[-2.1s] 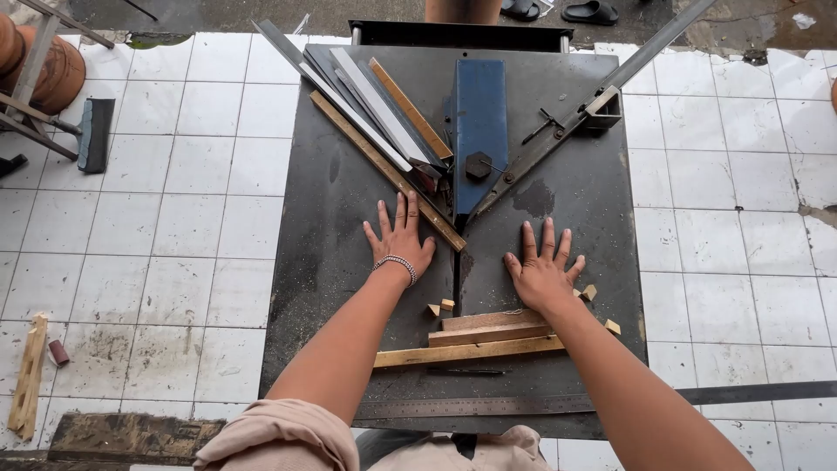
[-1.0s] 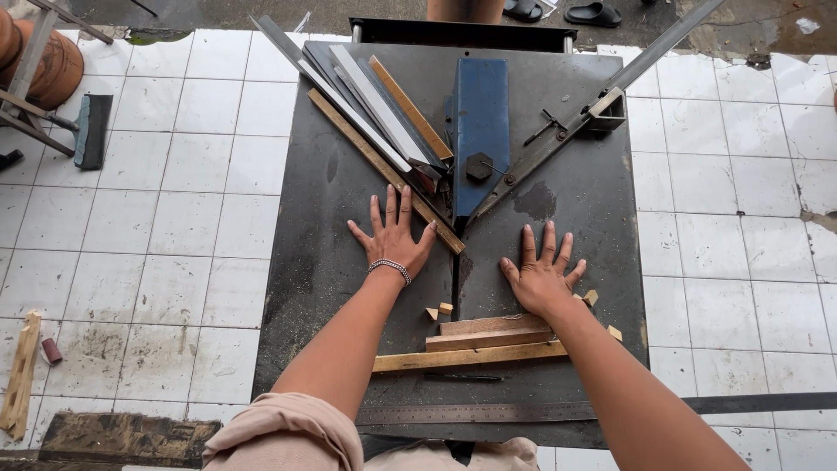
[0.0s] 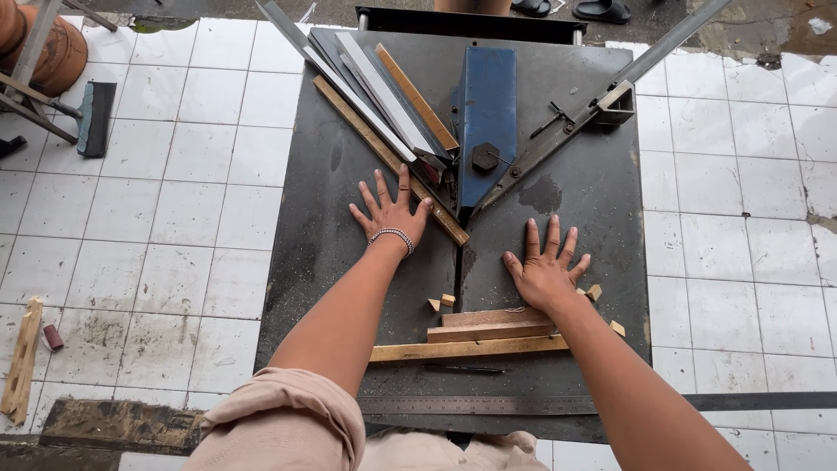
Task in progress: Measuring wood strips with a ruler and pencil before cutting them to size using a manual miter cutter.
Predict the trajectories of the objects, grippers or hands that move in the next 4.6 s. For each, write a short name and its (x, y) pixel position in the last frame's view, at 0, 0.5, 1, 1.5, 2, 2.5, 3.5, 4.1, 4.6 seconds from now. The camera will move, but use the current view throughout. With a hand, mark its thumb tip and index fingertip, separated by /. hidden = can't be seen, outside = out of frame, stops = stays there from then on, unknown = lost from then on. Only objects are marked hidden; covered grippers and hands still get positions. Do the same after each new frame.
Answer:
long wood strip with mitered end: (391, 161) (392, 160) (393, 158) (394, 145) (387, 165) (370, 192) (370, 344) (332, 291) (375, 465)
long steel ruler: (588, 404) (588, 404) (588, 404) (588, 404) (588, 404) (588, 404) (588, 404) (588, 404) outside
left hand: (427, 201)/(405, 169) (428, 198)/(406, 168) (428, 195)/(405, 165) (428, 178)/(406, 150) (426, 206)/(402, 174) (402, 242)/(406, 220) (455, 308)/(460, 292) (252, 224)/(289, 218) (279, 431)/(305, 418)
right hand: (508, 252)/(531, 223) (507, 253)/(531, 222) (508, 250)/(530, 219) (510, 232)/(530, 202) (508, 258)/(529, 227) (491, 273)/(495, 270) (495, 275)/(499, 262) (514, 366)/(503, 349) (507, 443)/(493, 417)

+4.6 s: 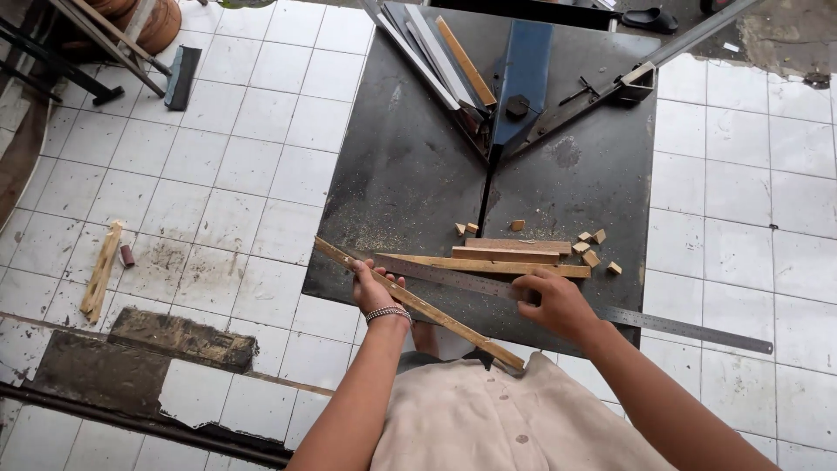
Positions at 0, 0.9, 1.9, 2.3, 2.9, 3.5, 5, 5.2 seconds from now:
long wood strip with mitered end: (418, 304) (397, 304) (402, 238) (406, 229) (407, 227) (402, 216) (426, 231) (426, 232)
long steel ruler: (562, 305) (532, 319) (505, 291) (503, 283) (506, 283) (523, 264) (565, 262) (566, 263)
black pencil: (497, 228) (479, 286) (486, 276) (489, 266) (490, 265) (542, 244) (591, 224) (591, 226)
left hand: (354, 262)/(370, 263) (329, 279)/(356, 280) (325, 213)/(363, 204) (323, 206)/(366, 210) (324, 200)/(366, 204) (305, 190)/(342, 193) (313, 217)/(347, 215) (312, 219)/(347, 217)
right hand: (522, 302)/(512, 285) (497, 293)/(496, 286) (467, 274)/(482, 282) (468, 267)/(483, 276) (470, 265)/(478, 271) (521, 242)/(508, 246) (550, 236)/(555, 242) (552, 234)/(557, 242)

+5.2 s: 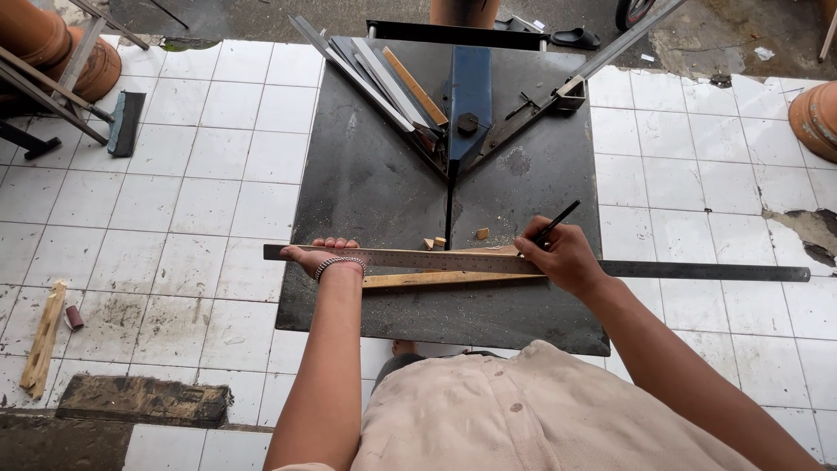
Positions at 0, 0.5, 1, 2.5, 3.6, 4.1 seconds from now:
long wood strip with mitered end: (399, 251) (400, 255) (391, 246) (457, 284) (438, 152) (529, 92)
long steel ruler: (534, 264) (530, 268) (504, 265) (496, 281) stops
black pencil: (551, 226) (549, 230) (528, 266) hidden hidden hidden
left hand: (284, 252)/(319, 246) (282, 256)/(317, 250) (268, 262)/(304, 253) (381, 279)/(381, 296) (436, 132)/(416, 148) (535, 87)/(530, 91)
right hand: (518, 239)/(523, 246) (517, 241)/(522, 248) (516, 251)/(509, 257) (561, 292)/(566, 279) (575, 110)/(576, 108) (549, 85)/(556, 80)

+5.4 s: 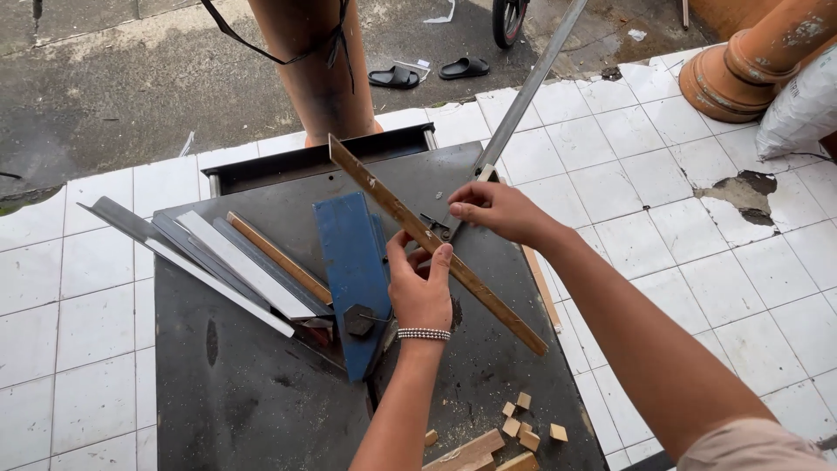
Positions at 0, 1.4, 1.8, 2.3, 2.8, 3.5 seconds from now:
long wood strip with mitered end: (438, 245) (428, 302) (429, 302) (427, 302) (423, 309) (419, 314)
left hand: (444, 242)/(412, 232) (286, 448)/(263, 420) stops
right hand: (448, 206)/(449, 201) (417, 338)/(424, 307) (409, 338)/(420, 305) (408, 337)/(421, 304) (400, 352)/(412, 316) (402, 351)/(415, 316)

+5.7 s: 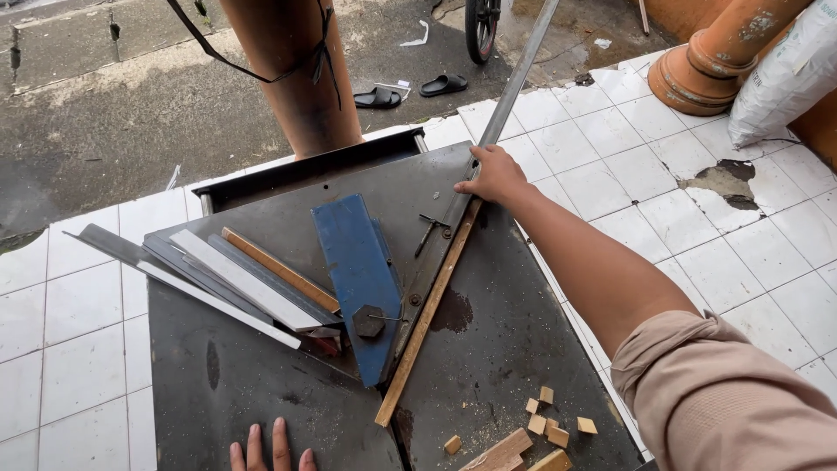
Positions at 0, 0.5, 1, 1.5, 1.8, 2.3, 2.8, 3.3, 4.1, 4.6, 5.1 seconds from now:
long wood strip with mitered end: (428, 311) (433, 297) (436, 291) (436, 292) (436, 292) (435, 292) (434, 290) (433, 289) (434, 285) (439, 301) (441, 295)
small wood offcut: hidden hidden hidden hidden hidden hidden hidden hidden (382, 408) (382, 423) outside
left hand: (309, 447)/(279, 421) (305, 454)/(275, 424) (305, 455)/(277, 425) (302, 458)/(274, 427) (303, 460)/(275, 429) (302, 457)/(275, 426) (302, 455)/(276, 424) (302, 450)/(277, 419) (299, 444)/(282, 414) (408, 446)/(372, 430) (352, 460)/(351, 442)
right hand: (453, 190)/(475, 146) (412, 342)/(428, 301) (414, 335)/(433, 295) (402, 359)/(424, 310) stops

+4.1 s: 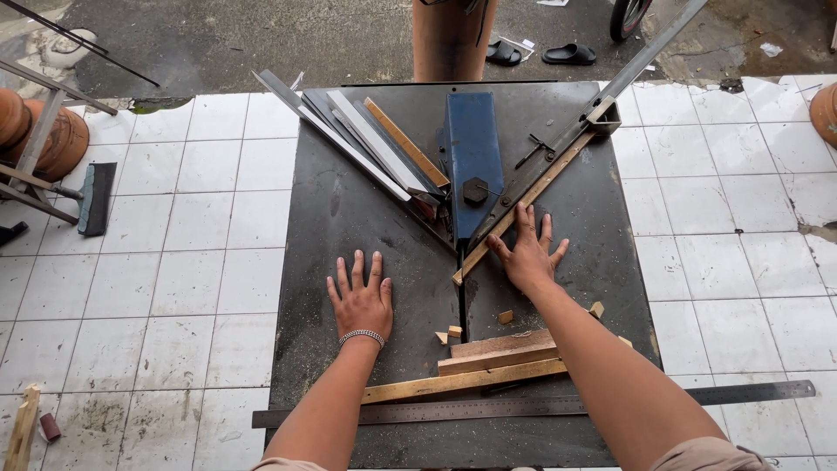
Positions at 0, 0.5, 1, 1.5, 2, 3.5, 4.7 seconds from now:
long wood strip with mitered end: (526, 201) (526, 218) (535, 212) (555, 189) (548, 184) stops
metal sliding stop block: (603, 116) (603, 116) (603, 116) (603, 116) (602, 126) (599, 125) (593, 135)
small wood offcut: (458, 277) (450, 294) (291, 279) (291, 279) hidden hidden hidden
left hand: (388, 279)/(378, 255) (471, 312)/(446, 290) (445, 279)/(451, 263) (569, 192)/(562, 185) (570, 183)/(566, 181) (566, 186)/(566, 180) (565, 189)/(568, 180)
right hand: (488, 234)/(520, 205) (490, 249)/(521, 220) (494, 249)/(523, 217) (533, 232)/(533, 226) (590, 114)/(599, 104) (582, 122)/(600, 112) (594, 112)/(608, 108)

